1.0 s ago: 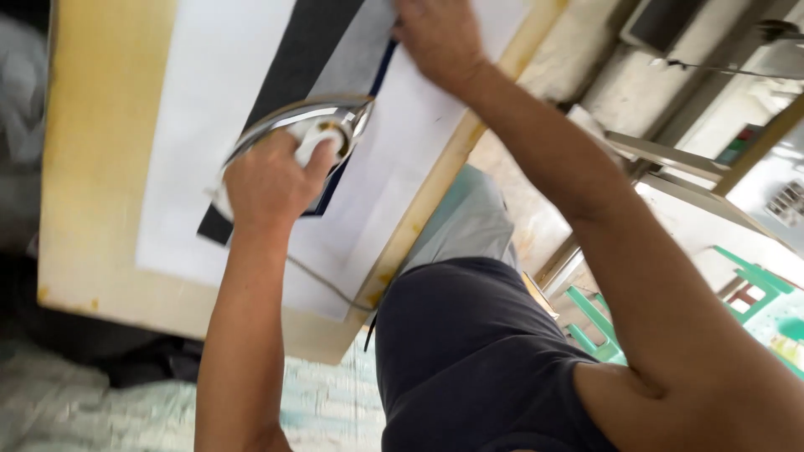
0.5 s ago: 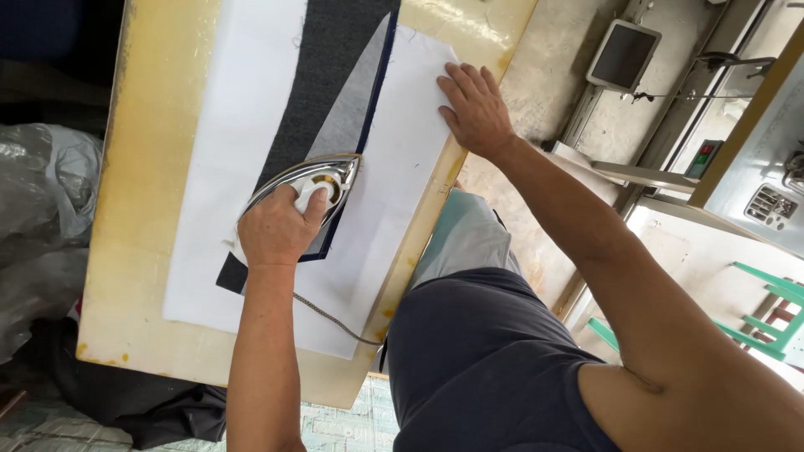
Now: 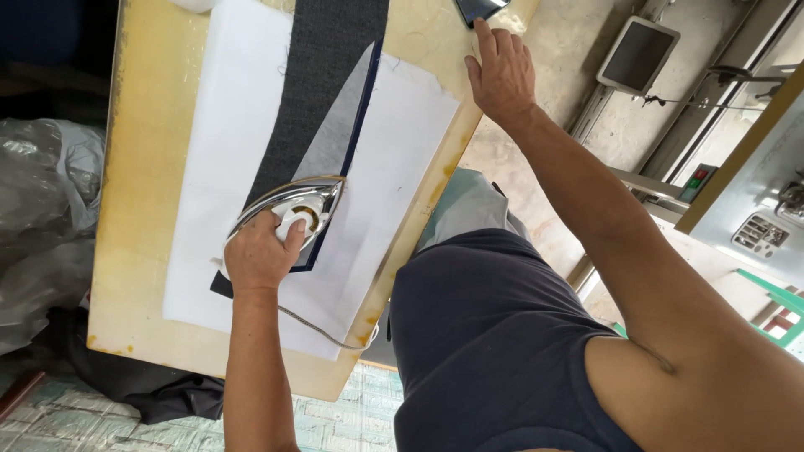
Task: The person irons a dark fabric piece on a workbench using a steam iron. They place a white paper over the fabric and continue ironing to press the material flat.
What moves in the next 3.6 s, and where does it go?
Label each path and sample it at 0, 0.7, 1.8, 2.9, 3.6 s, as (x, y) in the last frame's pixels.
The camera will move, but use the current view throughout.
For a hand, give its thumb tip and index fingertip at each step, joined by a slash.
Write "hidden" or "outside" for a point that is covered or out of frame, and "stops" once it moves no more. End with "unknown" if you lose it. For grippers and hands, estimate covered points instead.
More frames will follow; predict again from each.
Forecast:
right hand: (468, 58)/(479, 22) (457, 110)/(466, 73) (472, 59)/(478, 34) (450, 96)/(457, 68) (375, 148)/(370, 115)

